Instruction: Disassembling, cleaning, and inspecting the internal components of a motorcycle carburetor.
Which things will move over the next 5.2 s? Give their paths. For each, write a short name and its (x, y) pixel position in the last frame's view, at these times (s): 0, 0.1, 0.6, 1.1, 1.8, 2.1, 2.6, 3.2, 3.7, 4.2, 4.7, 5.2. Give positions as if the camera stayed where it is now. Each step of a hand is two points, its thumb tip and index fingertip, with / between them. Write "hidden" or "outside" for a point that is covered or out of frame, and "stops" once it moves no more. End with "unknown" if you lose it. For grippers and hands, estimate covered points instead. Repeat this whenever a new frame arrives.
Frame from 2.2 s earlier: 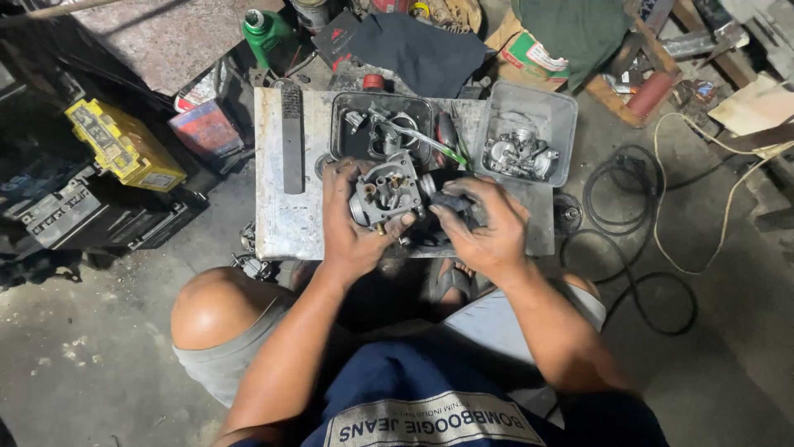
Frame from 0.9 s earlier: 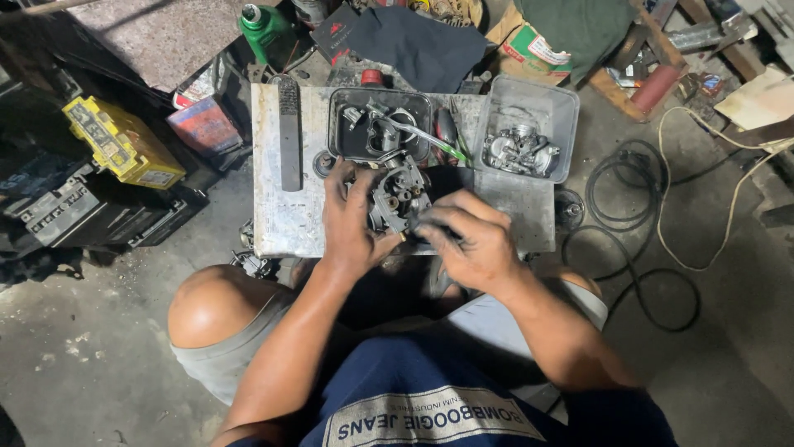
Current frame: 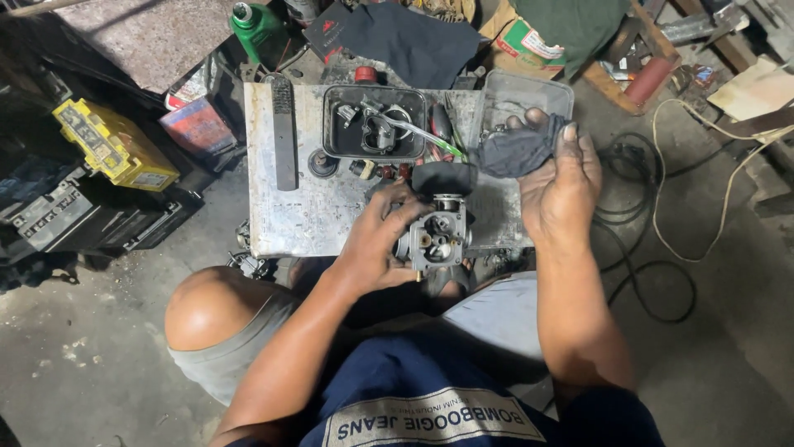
metal carburetor body: (437, 236) (430, 230) (405, 200) (402, 198) (404, 197) (399, 195) (396, 193) (389, 191) (373, 182) (379, 185) (385, 186) (388, 186)
small dark grey rag: (519, 149) (524, 155) (509, 188) (428, 219) (474, 181) (493, 178) (424, 231) (407, 207) (416, 210) (411, 208) (423, 207) (430, 192)
left hand: (435, 279)/(428, 202) (436, 270)/(423, 197) (423, 225)/(388, 171) (407, 218)/(388, 172) (413, 222)/(388, 172) (407, 222)/(382, 169) (412, 206)/(381, 167) (392, 194)/(388, 170) (395, 202)/(352, 160) (409, 205)/(358, 165) (407, 201)/(364, 164) (415, 208)/(366, 167)
right hand: (572, 127)/(559, 127) (577, 126)/(565, 132) (492, 185)/(489, 175) (409, 212)/(412, 206) (467, 180)/(477, 174) (482, 171)/(506, 156) (394, 235)/(405, 216) (393, 198)/(395, 195) (401, 201)/(402, 200) (404, 206)/(394, 201) (421, 201)/(414, 194) (431, 184)/(424, 175)

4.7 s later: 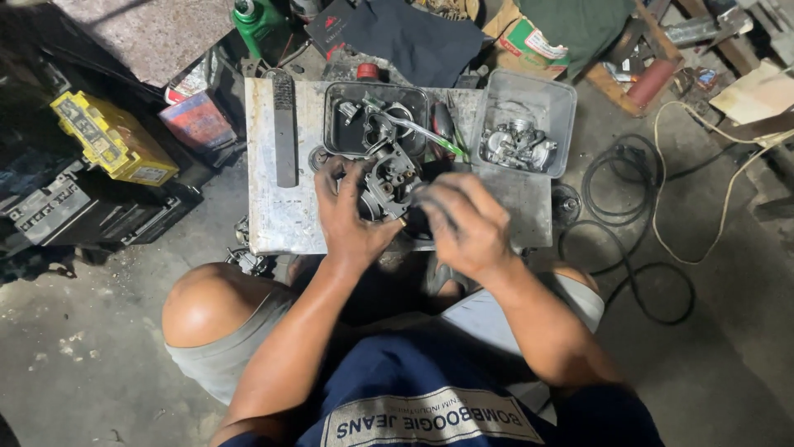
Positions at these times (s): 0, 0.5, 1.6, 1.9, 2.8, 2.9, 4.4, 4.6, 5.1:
metal carburetor body: (390, 185) (392, 185) (419, 224) (427, 223) stops
small dark grey rag: (428, 206) (435, 191) (432, 193) (458, 198) (474, 189) (483, 187) (478, 199) stops
left hand: (411, 200)/(369, 162) (419, 207)/(371, 165) (439, 250)/(409, 196) (442, 249)/(415, 199) (442, 251)/(423, 203) (439, 250)/(420, 202) (442, 256)/(430, 204) stops
right hand: (426, 201)/(419, 194) (435, 184)/(429, 174) (451, 196)/(419, 200) (461, 194)/(444, 192) (465, 183)/(457, 178) (470, 181)/(465, 177) (462, 203)/(461, 192) (466, 205)/(463, 186) (463, 203)/(458, 192)

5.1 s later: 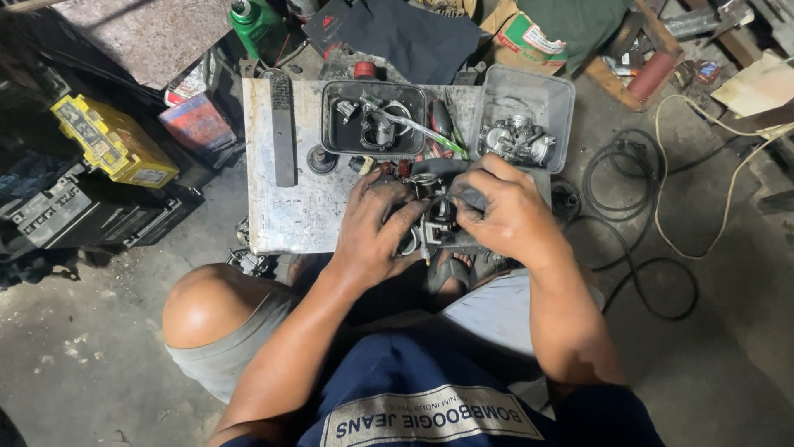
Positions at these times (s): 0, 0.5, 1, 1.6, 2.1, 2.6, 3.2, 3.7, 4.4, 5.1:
metal carburetor body: (428, 220) (430, 222) (429, 223) (422, 228) (420, 228) (422, 229) (419, 229) (426, 215) (420, 211) (401, 200)
small dark grey rag: (469, 196) (467, 201) (467, 197) (467, 194) (464, 194) (462, 194) (457, 196) (494, 171) (490, 176) (435, 215)
left hand: (439, 251)/(426, 201) (439, 248)/(430, 203) (440, 251)/(425, 205) (430, 259)/(418, 210) (430, 260)/(416, 208) (434, 261)/(418, 209) (427, 263)/(413, 205) (435, 247)/(415, 191) (428, 242)/(407, 186) (419, 221)/(390, 174)
right hand: (458, 199)/(453, 188) (456, 206)/(452, 197) (455, 205)/(448, 191) (447, 205)/(451, 183) (439, 206)/(448, 191) (440, 200)/(448, 186) (436, 198)/(444, 186) (470, 172)/(479, 158) (465, 175)/(473, 165) (417, 228)/(423, 206)

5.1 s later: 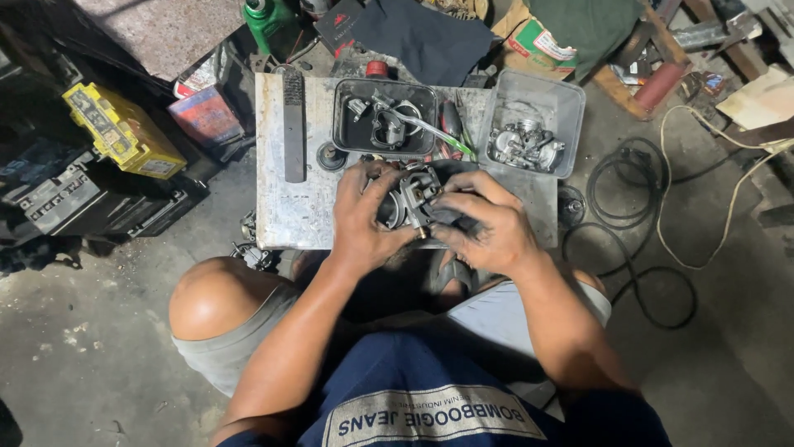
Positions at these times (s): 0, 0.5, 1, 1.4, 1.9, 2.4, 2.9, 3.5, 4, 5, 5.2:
metal carburetor body: (413, 199) (412, 202) (415, 200) (423, 211) (425, 211) (418, 202) (419, 202) (436, 220) (440, 221) (432, 204) (423, 198)
small dark grey rag: (448, 215) (448, 207) (455, 201) (456, 203) (455, 201) (454, 196) (491, 173) (486, 189) (472, 200) (517, 173) (518, 172)
left hand: (430, 220)/(404, 173) (421, 219)/(400, 181) (421, 221)/(404, 174) (433, 225)/(415, 182) (432, 219)/(415, 180) (429, 216)/(409, 174) (435, 232)/(408, 175) (440, 253)/(431, 197) (445, 255)/(445, 208) (444, 226)/(430, 181) (437, 220)/(416, 173)
right hand: (429, 228)/(436, 206) (448, 210)/(426, 204) (437, 206)/(438, 188) (439, 212)/(444, 199) (432, 214)/(432, 198) (439, 203)/(439, 192) (497, 173)/(495, 166) (492, 187)/(490, 178) (452, 214)/(460, 193) (512, 173)/(523, 160) (505, 186)/(520, 168)

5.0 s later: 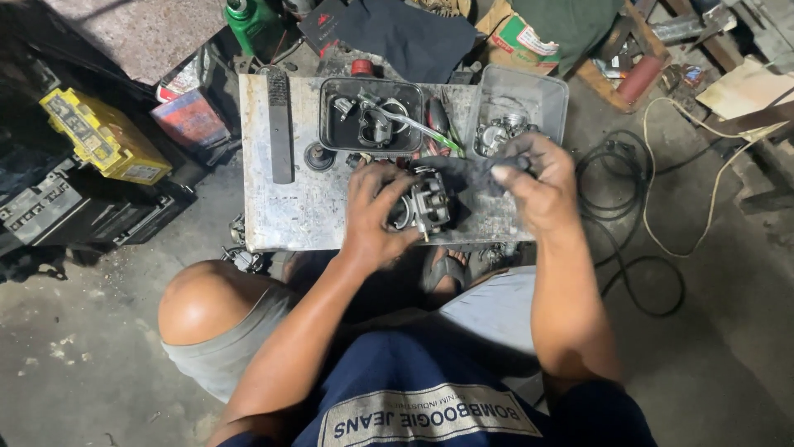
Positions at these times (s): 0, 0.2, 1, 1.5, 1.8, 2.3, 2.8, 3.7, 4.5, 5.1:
metal carburetor body: (421, 202) (411, 196) (395, 193) (393, 193) (389, 187) stops
small dark grey rag: (502, 169) (505, 169) (504, 171) (456, 175) (495, 183) (491, 183) (446, 190) (441, 200) (430, 200) (429, 202)
left hand: (433, 224)/(417, 179) (426, 218)/(403, 172) (403, 185)/(386, 179) (376, 171)/(381, 188) (370, 162)/(368, 191) (382, 168)/(375, 189) (396, 174)/(378, 182) (399, 182)/(372, 181) (390, 174)/(371, 186) (394, 176)/(373, 182)
right hand: (497, 169)/(508, 156) (493, 183)/(506, 164) (491, 177)/(494, 156) (447, 186)/(443, 158) (502, 188)/(505, 172) (500, 192)/(499, 182) (441, 201)/(438, 186) (425, 190)/(423, 182) (419, 208)/(411, 193) (420, 207)/(420, 190)

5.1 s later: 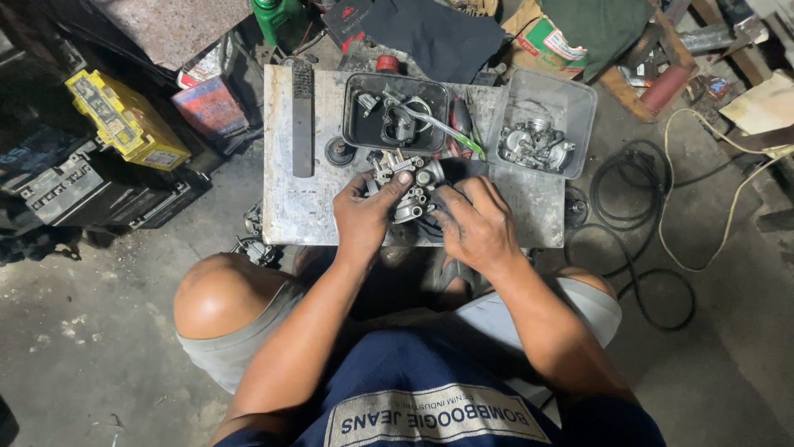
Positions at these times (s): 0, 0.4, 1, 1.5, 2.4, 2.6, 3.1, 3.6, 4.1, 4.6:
metal carburetor body: (407, 185) (408, 182) (399, 171) (408, 178) (410, 183) (413, 184) (406, 175) (405, 173) (409, 177) (430, 178)
small dark grey rag: (447, 202) (446, 203) (486, 192) (469, 192) (462, 191) (463, 188) (479, 185) (488, 178) (468, 186) (491, 178)
left hand: (412, 174)/(390, 179) (406, 170)/(393, 178) (388, 160)/(385, 164) (400, 172)/(389, 172) (420, 188)/(387, 176) (425, 194)/(385, 175) (400, 174)/(385, 175) (383, 159)/(393, 164) (390, 164)/(396, 174) (416, 192)/(410, 183)
right hand: (437, 207)/(437, 190) (434, 200)/(443, 188) (466, 186)/(483, 182) (449, 191)/(462, 175) (439, 189)/(448, 180) (442, 195)/(447, 180) (465, 186)/(468, 175) (476, 173)/(481, 157) (452, 182)/(460, 168) (474, 186)/(475, 164)

